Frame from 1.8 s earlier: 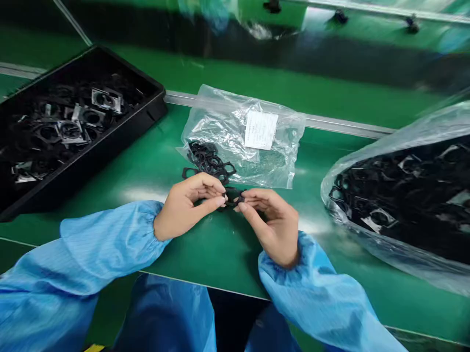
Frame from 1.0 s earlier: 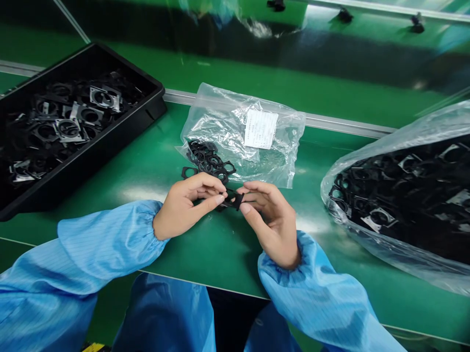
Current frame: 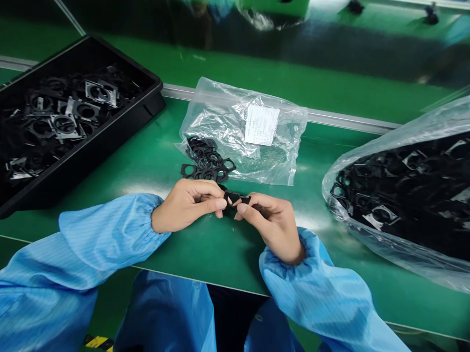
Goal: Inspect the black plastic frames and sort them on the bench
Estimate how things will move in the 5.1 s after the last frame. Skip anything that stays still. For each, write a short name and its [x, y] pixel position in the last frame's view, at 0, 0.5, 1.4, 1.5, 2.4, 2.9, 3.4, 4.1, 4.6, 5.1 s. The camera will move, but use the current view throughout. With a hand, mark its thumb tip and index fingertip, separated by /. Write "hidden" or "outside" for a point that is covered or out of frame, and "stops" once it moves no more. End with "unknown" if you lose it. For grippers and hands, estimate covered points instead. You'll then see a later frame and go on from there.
left hand: [235, 199]/[223, 211] [235, 205]/[223, 211] [234, 201]/[226, 199] [234, 198]/[225, 194] [228, 203]/[227, 198] [228, 196]/[223, 195] [234, 201]/[219, 205] [236, 204]/[230, 206] [233, 211]/[223, 209] [234, 207]/[226, 208]
right hand: [232, 198]/[240, 221] [233, 198]/[237, 217] [232, 201]/[233, 198] [232, 202]/[235, 198] [233, 198]/[229, 198] [233, 199]/[230, 201] [233, 198]/[237, 212] [232, 198]/[235, 218] [234, 196]/[238, 222] [231, 200]/[237, 226]

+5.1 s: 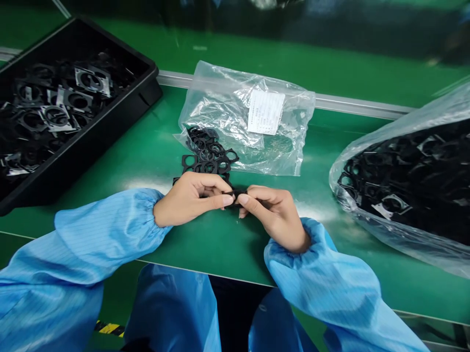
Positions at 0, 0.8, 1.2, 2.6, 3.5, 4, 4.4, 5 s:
left hand: [239, 199]/[231, 200] [237, 201]/[235, 196] [238, 192]/[234, 188] [232, 192]/[241, 195] [191, 167]/[193, 159] [214, 179]/[215, 175] [213, 177]/[216, 175] [213, 185]/[216, 183]
right hand: [237, 191]/[242, 218] [238, 197]/[240, 194] [240, 191]/[241, 188] [238, 194]/[233, 193] [229, 197]/[223, 199] [380, 170]/[369, 160] [429, 156]/[402, 150] [361, 187]/[390, 155]

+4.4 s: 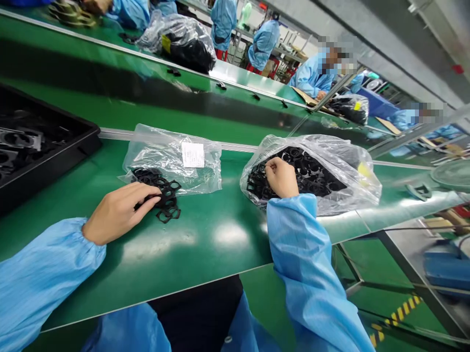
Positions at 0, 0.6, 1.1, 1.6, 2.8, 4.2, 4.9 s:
handful of black plastic frames: hidden hidden [260, 181] [260, 183] [213, 182] [205, 177] [205, 177]
right hand: [268, 167]/[262, 165] [255, 187]/[261, 169] [251, 191]/[252, 171] [260, 191]/[254, 175] [217, 195]/[199, 180] [236, 179]/[228, 174] [217, 212]/[216, 203]

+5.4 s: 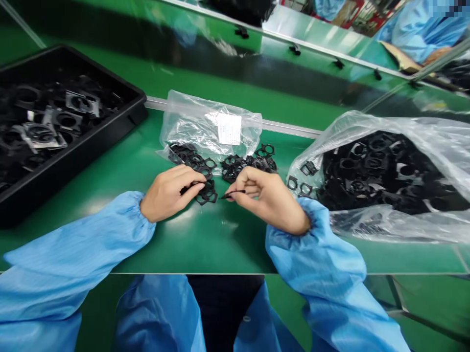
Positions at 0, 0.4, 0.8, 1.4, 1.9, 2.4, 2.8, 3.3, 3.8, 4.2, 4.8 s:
black plastic frame: [232, 195] [213, 191] [215, 187] [212, 189] [210, 190] [209, 191] [209, 191] [212, 187] [211, 188] [212, 192] [211, 187]
left hand: [203, 182]/[205, 184] [209, 188]/[210, 191] [212, 182]/[207, 186] [208, 181]/[209, 181] [206, 185]/[209, 186] [204, 183]/[207, 186] [205, 185]/[208, 187] [207, 187]/[207, 179] [210, 184]/[204, 181] [210, 189]/[205, 189] [205, 177]/[210, 178]
right hand: [232, 192]/[240, 191] [208, 187]/[211, 187] [210, 194]/[214, 177] [216, 180]/[220, 187] [210, 189]/[211, 191] [210, 189]/[210, 191] [209, 189]/[209, 193] [216, 186]/[213, 191] [216, 188]/[212, 191] [217, 189]/[218, 199] [222, 191]/[208, 184]

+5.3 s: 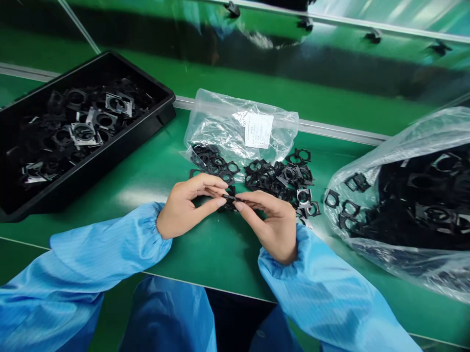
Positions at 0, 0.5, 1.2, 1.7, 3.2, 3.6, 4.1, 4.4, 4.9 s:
left hand: [227, 199]/[228, 188] [226, 196]/[225, 197] [232, 194]/[222, 197] [231, 200]/[226, 206] [230, 209]/[226, 211] [232, 212]/[227, 207] [232, 199]/[223, 197] [231, 202]/[229, 203] [234, 206]/[225, 202]
right hand: [235, 201]/[232, 199] [235, 199]/[237, 198] [232, 200]/[235, 203] [229, 201]/[233, 218] [231, 205]/[232, 210] [230, 201]/[233, 213] [230, 200]/[237, 220] [229, 206]/[235, 205] [223, 208]/[232, 205]

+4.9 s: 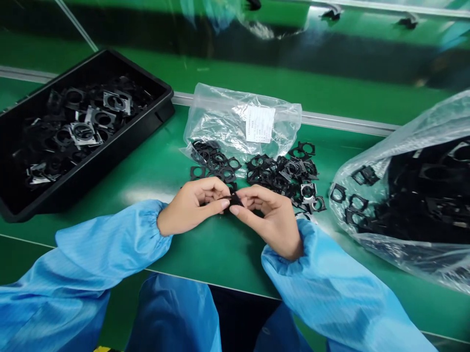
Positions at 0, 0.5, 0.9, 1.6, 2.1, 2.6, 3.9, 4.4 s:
left hand: [236, 202]/[227, 198] [235, 198]/[229, 196] [235, 199]/[225, 198] [229, 204]/[229, 204] [232, 203]/[229, 200] [235, 202]/[222, 209] [236, 200]/[229, 198] [237, 199]/[226, 203]
right hand: [225, 203]/[234, 201] [229, 200]/[238, 208] [234, 197]/[232, 200] [230, 195]/[238, 217] [228, 199]/[239, 218] [236, 197]/[238, 211] [239, 191]/[230, 204] [237, 193]/[232, 193]

